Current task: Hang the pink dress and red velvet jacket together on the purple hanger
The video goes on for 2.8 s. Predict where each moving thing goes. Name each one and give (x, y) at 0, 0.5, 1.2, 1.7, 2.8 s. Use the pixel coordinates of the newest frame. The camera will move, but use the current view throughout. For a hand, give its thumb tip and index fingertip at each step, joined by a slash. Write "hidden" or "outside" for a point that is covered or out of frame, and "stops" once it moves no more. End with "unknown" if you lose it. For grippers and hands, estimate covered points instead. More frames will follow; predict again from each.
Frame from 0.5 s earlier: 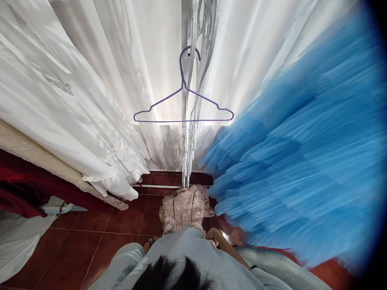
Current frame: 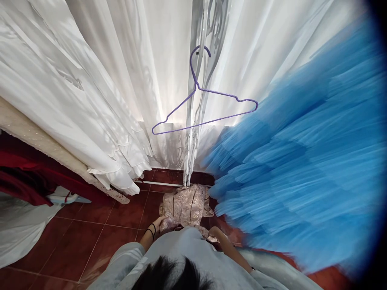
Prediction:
pink brocade dress: hidden (188, 204) (187, 189) (180, 173) (198, 163)

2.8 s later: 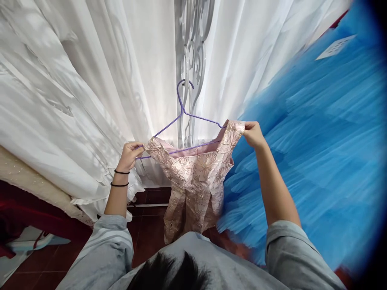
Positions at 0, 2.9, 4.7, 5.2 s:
pink brocade dress: (193, 179) (184, 174) stops
red velvet jacket: hidden (182, 207) (179, 201) (215, 232)
right hand: (230, 130)/(232, 129) (198, 198)/(196, 201) (232, 185)/(223, 182) (212, 190)/(207, 192)

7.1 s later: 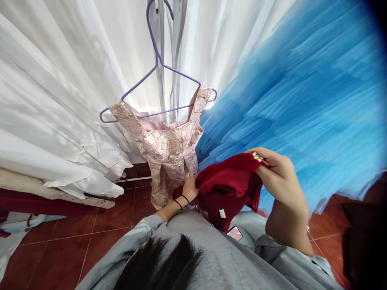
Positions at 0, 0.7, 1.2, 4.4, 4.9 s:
red velvet jacket: (227, 187) (230, 151) (187, 151) hidden (198, 160)
left hand: (202, 185)/(200, 177) (141, 145)/(140, 141) (131, 148)/(138, 140) unknown
right hand: (250, 166)/(239, 163) (313, 114)/(312, 100) (238, 112)/(238, 109) unknown

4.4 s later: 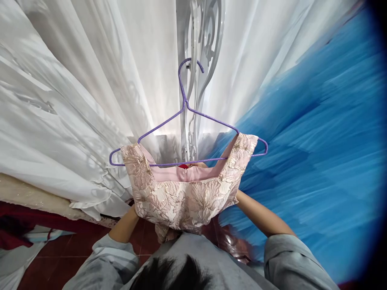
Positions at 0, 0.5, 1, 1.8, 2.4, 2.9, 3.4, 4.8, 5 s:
red velvet jacket: hidden (218, 192) (185, 127) (189, 147) (190, 135) (188, 139) (184, 143) (180, 157) (178, 156)

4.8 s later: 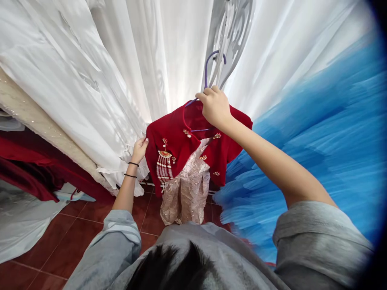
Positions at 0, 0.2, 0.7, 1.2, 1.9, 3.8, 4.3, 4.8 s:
red velvet jacket: (193, 141) (193, 140) (187, 136) (189, 137) (197, 141) (208, 144) (208, 141) (206, 141)
left hand: (148, 137)/(148, 140) (148, 135)/(149, 133) (155, 130)/(151, 129) (162, 141)/(153, 138) (156, 165)/(155, 161) (202, 128)/(205, 129) (198, 129)/(197, 133) (193, 124)/(191, 126)
right hand: (200, 97)/(193, 96) (190, 115)/(193, 115) (185, 82)/(182, 87) (176, 92)/(181, 98) (197, 118)/(203, 118) (297, 116)/(280, 118) (261, 124)/(255, 125) (259, 120)/(251, 119)

